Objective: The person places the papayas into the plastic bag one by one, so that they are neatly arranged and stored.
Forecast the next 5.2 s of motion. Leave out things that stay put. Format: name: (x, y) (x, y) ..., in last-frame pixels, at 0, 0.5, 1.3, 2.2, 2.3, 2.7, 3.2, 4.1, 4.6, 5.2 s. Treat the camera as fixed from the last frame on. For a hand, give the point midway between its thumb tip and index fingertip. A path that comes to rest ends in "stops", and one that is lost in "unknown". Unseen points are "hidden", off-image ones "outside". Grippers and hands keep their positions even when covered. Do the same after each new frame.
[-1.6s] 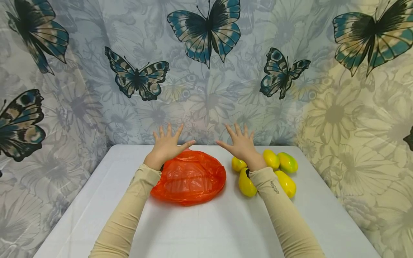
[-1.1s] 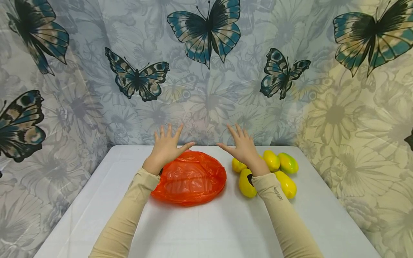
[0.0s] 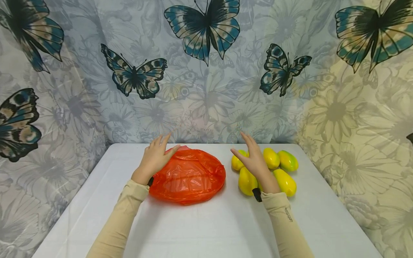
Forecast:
left hand: (180, 140) (172, 145) (160, 152) (156, 160) (156, 160) (155, 161) (155, 161) (153, 162) stops
right hand: (242, 141) (250, 147) unknown

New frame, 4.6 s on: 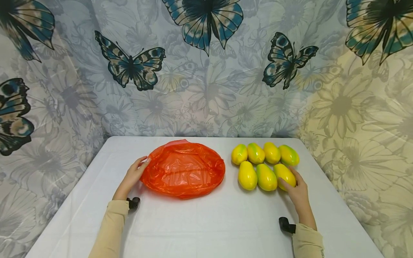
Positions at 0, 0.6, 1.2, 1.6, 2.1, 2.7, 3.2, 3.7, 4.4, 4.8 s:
yellow papaya: (285, 177) (284, 177) (286, 176) (287, 172) (279, 164) (269, 157) (259, 154) (249, 154) (237, 153) (231, 153)
right hand: (292, 173) (292, 173) (295, 173) (295, 169) (289, 160) (279, 154) (268, 151) (258, 151) (245, 151) (239, 151)

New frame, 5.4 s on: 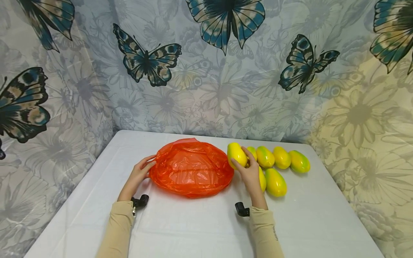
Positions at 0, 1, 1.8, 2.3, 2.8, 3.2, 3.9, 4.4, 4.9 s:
yellow papaya: (237, 156) (221, 156) (211, 157) (205, 157) (199, 158) (194, 159) (186, 161) (182, 161) (177, 163)
right hand: (243, 153) (227, 153) (216, 154) (210, 154) (204, 155) (198, 155) (191, 158) (187, 158) (182, 159)

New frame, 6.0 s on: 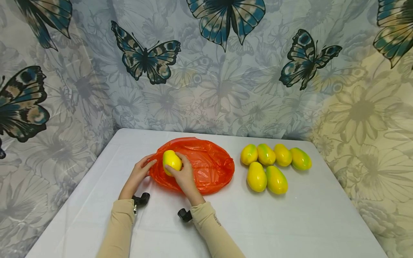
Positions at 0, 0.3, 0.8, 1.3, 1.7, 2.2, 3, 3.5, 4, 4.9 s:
yellow papaya: (172, 163) (171, 164) (169, 165) (167, 165) (167, 167) (166, 168) stops
right hand: (175, 159) (174, 160) (172, 161) (170, 161) (169, 163) (168, 164) (168, 166) (170, 166) (170, 165) (177, 161)

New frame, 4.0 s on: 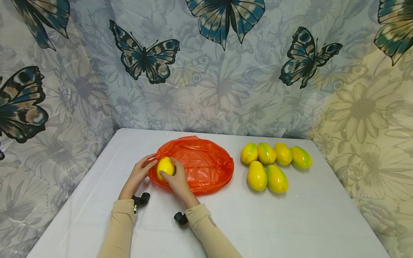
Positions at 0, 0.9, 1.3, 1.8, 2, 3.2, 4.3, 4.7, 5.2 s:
right hand: (170, 164) (176, 160) (182, 158) (189, 155) (191, 154) (209, 150) (226, 147) (233, 148) (241, 147)

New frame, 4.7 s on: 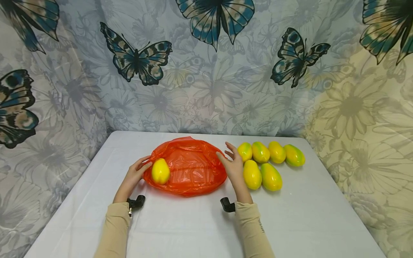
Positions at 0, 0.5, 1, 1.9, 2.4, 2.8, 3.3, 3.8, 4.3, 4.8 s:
right hand: (227, 147) (235, 147) (245, 148) (260, 150) (268, 151) (277, 153) (285, 158) (288, 163) (286, 168) (284, 170)

